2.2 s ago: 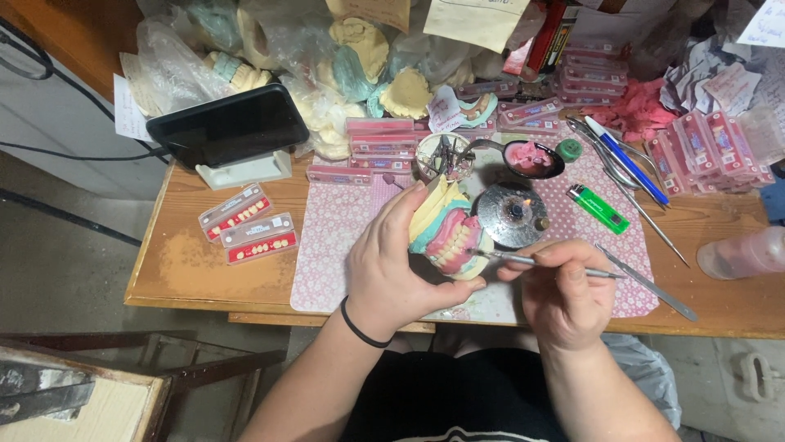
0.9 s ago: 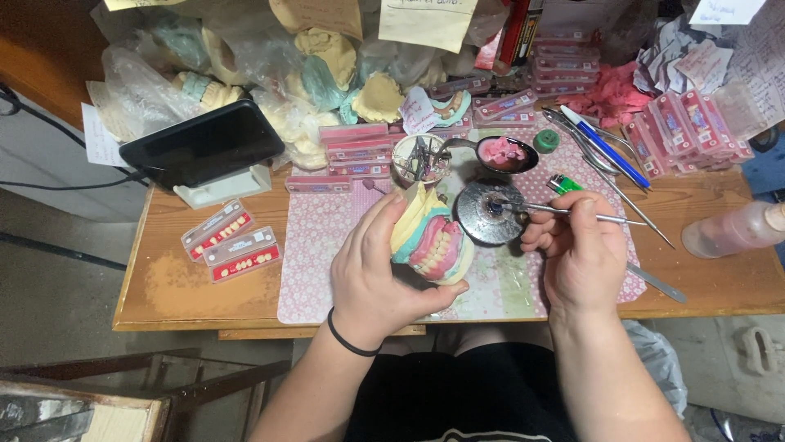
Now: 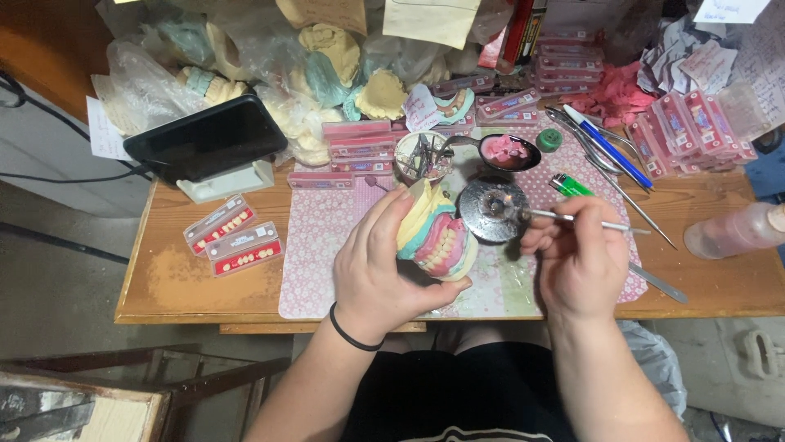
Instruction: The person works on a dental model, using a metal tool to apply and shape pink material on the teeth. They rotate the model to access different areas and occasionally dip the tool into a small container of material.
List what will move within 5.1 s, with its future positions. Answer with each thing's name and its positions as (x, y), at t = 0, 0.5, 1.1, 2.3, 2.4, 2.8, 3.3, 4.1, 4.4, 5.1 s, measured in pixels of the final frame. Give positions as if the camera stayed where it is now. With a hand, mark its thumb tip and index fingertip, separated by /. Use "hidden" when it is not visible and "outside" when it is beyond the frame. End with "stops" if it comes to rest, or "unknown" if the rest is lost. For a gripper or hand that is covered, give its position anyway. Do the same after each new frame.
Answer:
slim metal wax carving tool: (577, 220) (527, 262) (586, 180) (523, 261) (520, 267) (523, 261) (530, 246) (536, 251) (543, 256) (594, 178)
left hand: (467, 276)/(404, 200) (466, 274)/(402, 198) (464, 274)/(401, 197) (462, 278)/(400, 196) (463, 279)/(401, 197) (466, 282)/(399, 198) (465, 284)/(399, 200) (468, 287)/(402, 203) (470, 290)/(401, 205) (468, 296)/(399, 213)
right hand: (591, 206)/(563, 210) (545, 264)/(519, 261) (594, 166)/(569, 170) (537, 262)/(515, 258) (535, 268)/(510, 263) (543, 259)/(519, 259) (554, 240)/(525, 239) (556, 247)/(528, 244) (563, 250)/(533, 248) (607, 163)/(576, 164)

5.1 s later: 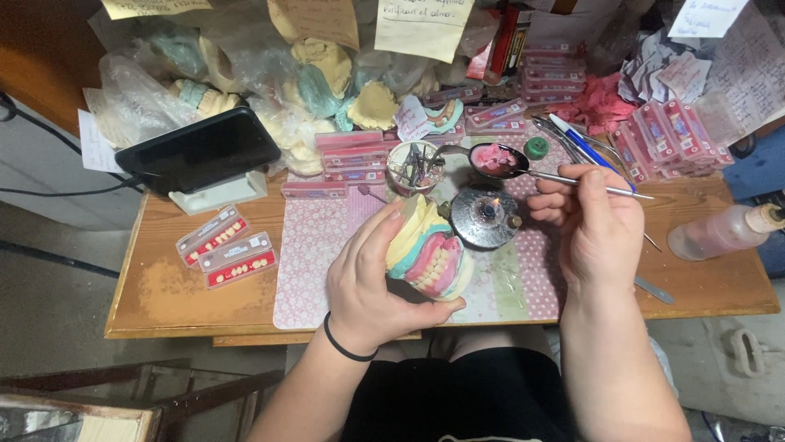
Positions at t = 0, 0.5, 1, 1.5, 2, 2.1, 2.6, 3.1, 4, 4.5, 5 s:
slim metal wax carving tool: (581, 183) (574, 225) (526, 272) (521, 290) (534, 308) (535, 308) (540, 313) (517, 289) (532, 267) (530, 266) (519, 291)
right hand: (594, 169)/(564, 170) (598, 215)/(563, 216) (552, 273)/(522, 270) (548, 291)/(514, 285) (549, 325)/(520, 305) (554, 326)/(525, 303) (554, 330)/(521, 309) (538, 289)/(507, 287) (555, 264)/(525, 264) (559, 262)/(527, 264) (542, 295)/(514, 290)

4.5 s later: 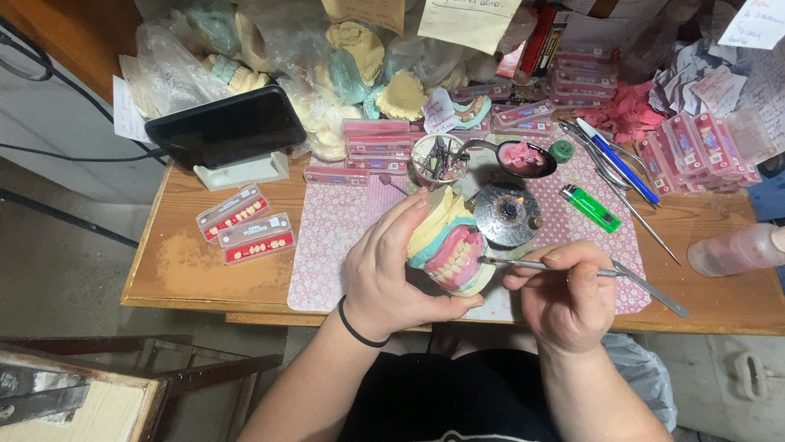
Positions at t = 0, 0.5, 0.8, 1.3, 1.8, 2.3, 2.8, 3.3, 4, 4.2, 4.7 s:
dental model with pink wax dentures on a hinged articulator: (448, 244) (448, 245) (449, 246) (452, 246) (454, 246) (455, 248) (442, 266) (433, 278) (410, 255) (408, 252) (379, 248)
slim metal wax carving tool: (553, 266) (543, 289) (539, 286) (595, 246) (621, 203) (523, 285) (536, 256) (506, 269) (473, 246) (474, 245) (559, 274)
left hand: (485, 291)/(420, 207) (486, 292)/(420, 206) (487, 291)/(421, 207) (485, 299)/(423, 213) (486, 303)/(422, 208) (496, 292)/(419, 226) (475, 325)/(388, 297) (372, 254)/(360, 203) (368, 230)/(399, 210) (366, 225)/(395, 214) (349, 233)/(353, 216)
right hand: (584, 265)/(550, 264) (567, 295)/(537, 288) (563, 288)/(532, 283) (615, 238)/(581, 237) (624, 192)/(606, 191) (483, 313)/(512, 300) (430, 342)/(512, 274) (440, 333)/(479, 283) (440, 269)/(452, 272) (433, 271)/(453, 265) (540, 272)/(532, 248)

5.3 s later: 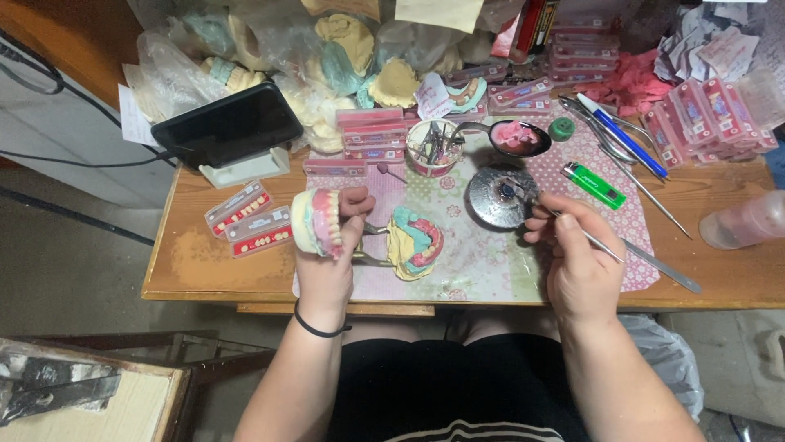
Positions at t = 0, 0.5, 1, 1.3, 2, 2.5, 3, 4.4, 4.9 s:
dental model with pink wax dentures on a hinged articulator: (365, 235) (374, 237) (383, 233) (378, 231) (380, 235) (381, 233) (385, 231) stops
slim metal wax carving tool: (572, 226) (571, 228) (569, 229) (565, 227) (565, 230) (553, 255) (462, 304) stops
left hand: (360, 215)/(358, 203) (371, 236)/(359, 214) (354, 228)/(366, 203) (346, 220)/(362, 200) (347, 223)/(365, 205) (358, 220)/(358, 194) (360, 223)/(361, 197) (364, 235)/(364, 223) (362, 228)/(364, 215)
right hand: (562, 216)/(546, 200) (571, 221)/(549, 211) (567, 224)/(547, 217) (566, 222)/(544, 214) (567, 222)/(545, 217) (541, 242)/(523, 227) (461, 313)/(444, 293) stops

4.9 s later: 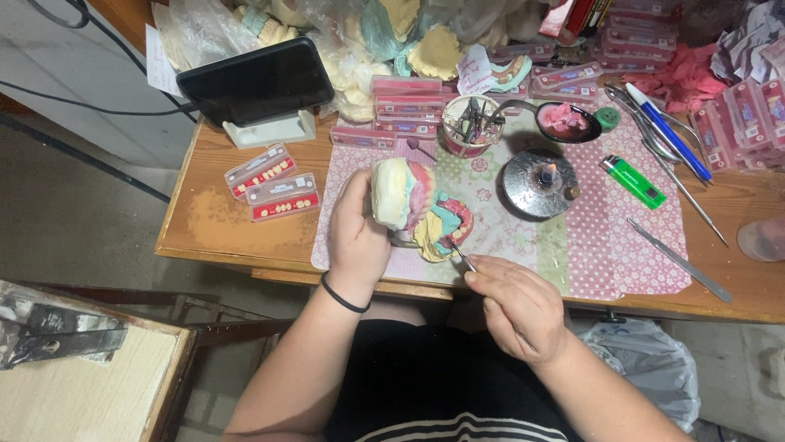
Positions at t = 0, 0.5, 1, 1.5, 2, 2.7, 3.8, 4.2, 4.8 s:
dental model with pink wax dentures on a hinged articulator: (417, 207) (417, 208) (418, 209) (418, 210) (412, 212) (401, 205) (409, 203) stops
slim metal wax carving tool: (491, 292) (491, 293) (494, 295) (569, 261) (601, 223) (599, 226) (492, 283) stops
left hand: (391, 202)/(395, 189) (388, 206)/(394, 194) (390, 205)/(396, 189) (389, 202)/(404, 190) (385, 203)/(398, 176) (368, 202)/(379, 160) (373, 191)/(392, 174) stops
right hand: (490, 299)/(472, 279) (489, 300)/(470, 280) (492, 298)/(474, 283) (568, 255)/(547, 237) (601, 216)/(585, 205) (592, 220)/(581, 207) (481, 282)/(464, 271) stops

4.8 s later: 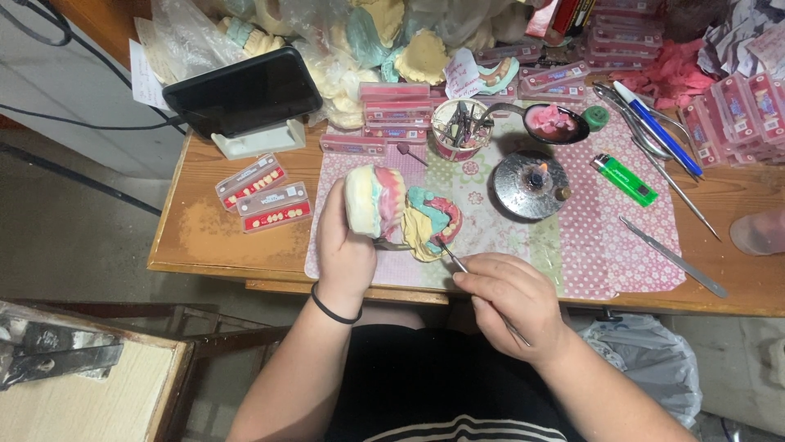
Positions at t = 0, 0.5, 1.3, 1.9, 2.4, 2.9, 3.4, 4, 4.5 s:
slim metal wax carving tool: (483, 293) (500, 283) (638, 161) (530, 262) (491, 291) (503, 292) (650, 187) (628, 228) (626, 217)
left hand: (362, 204)/(378, 180) (358, 203)/(376, 183) (370, 203)/(374, 179) (361, 203)/(378, 185) (376, 205)/(377, 177) (375, 203)/(376, 176) (376, 206)/(378, 176) (384, 198)/(387, 167) (387, 200)/(389, 175)
right hand: (473, 291)/(457, 279) (496, 288)/(473, 273) (663, 145)/(627, 148) (550, 262)/(522, 256) (488, 301)/(476, 282) (503, 300)/(487, 284) (651, 175)/(635, 173) (628, 230)/(625, 226) (620, 219)/(610, 207)

